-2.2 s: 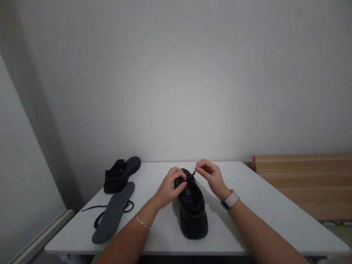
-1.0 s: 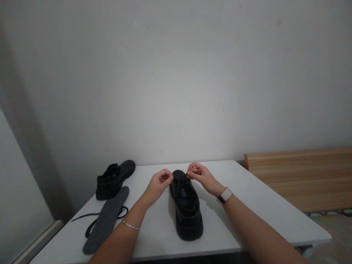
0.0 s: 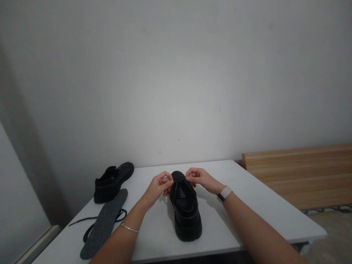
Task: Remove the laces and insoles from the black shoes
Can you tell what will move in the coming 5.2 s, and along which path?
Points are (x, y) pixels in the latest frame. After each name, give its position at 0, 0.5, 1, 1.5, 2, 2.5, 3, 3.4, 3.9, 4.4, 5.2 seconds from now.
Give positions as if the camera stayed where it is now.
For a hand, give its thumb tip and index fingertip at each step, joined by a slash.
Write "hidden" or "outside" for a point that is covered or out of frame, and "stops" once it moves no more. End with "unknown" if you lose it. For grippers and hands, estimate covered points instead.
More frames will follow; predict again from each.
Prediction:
black shoelace: (180, 181) (181, 181) (182, 180) (183, 178) (181, 180) (181, 179) (181, 178) (180, 178) (180, 179) (180, 176) (178, 88)
left hand: (175, 181)/(172, 182) (175, 180)/(172, 182) (168, 175)/(166, 171) (161, 171)/(163, 172) (175, 181)/(171, 183) (171, 176)/(168, 178) (157, 170)/(158, 168) (148, 171)/(149, 170) (173, 179)/(171, 181) (173, 177)/(172, 178) (169, 103)/(172, 103)
right hand: (186, 179)/(187, 179) (185, 176)/(188, 177) (192, 170)/(192, 171) (199, 164)/(196, 165) (187, 179)/(189, 180) (187, 174)/(190, 176) (199, 161)/(197, 163) (209, 157)/(205, 157) (186, 177)/(187, 178) (184, 169)/(186, 172) (189, 98)/(185, 104)

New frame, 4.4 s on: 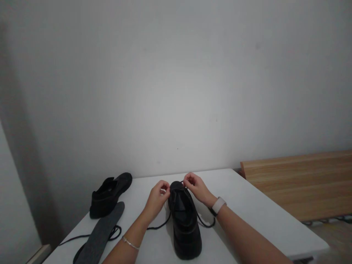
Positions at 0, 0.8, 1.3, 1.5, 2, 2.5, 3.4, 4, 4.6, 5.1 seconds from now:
black shoelace: (178, 188) (179, 113) (154, 107) (143, 125) (126, 172) (106, 221) stops
left hand: (171, 188)/(170, 189) (167, 118)/(169, 118) (158, 115)/(160, 118) (142, 125)/(147, 135) (116, 171)/(113, 179) (140, 200)/(141, 198) (179, 208)/(182, 200) (176, 180)/(178, 186) (173, 182)/(174, 182) (172, 182)/(174, 182)
right hand: (183, 180)/(185, 182) (185, 113)/(182, 118) (153, 105)/(151, 112) (149, 106)/(146, 111) (147, 168)/(147, 167) (185, 209)/(179, 195) (193, 193)/(188, 188) (187, 193)/(187, 188) (184, 216)/(180, 212) unknown

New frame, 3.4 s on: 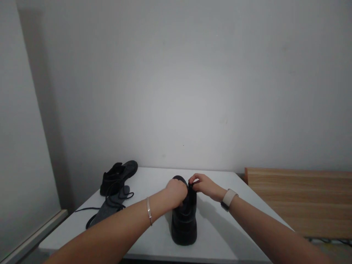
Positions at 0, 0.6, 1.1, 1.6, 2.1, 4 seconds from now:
left hand: (180, 200)/(184, 194) (180, 175)/(181, 180) (177, 176)/(178, 176) stops
right hand: (195, 189)/(191, 184) (190, 188)/(190, 183) (185, 208)/(182, 204) unknown

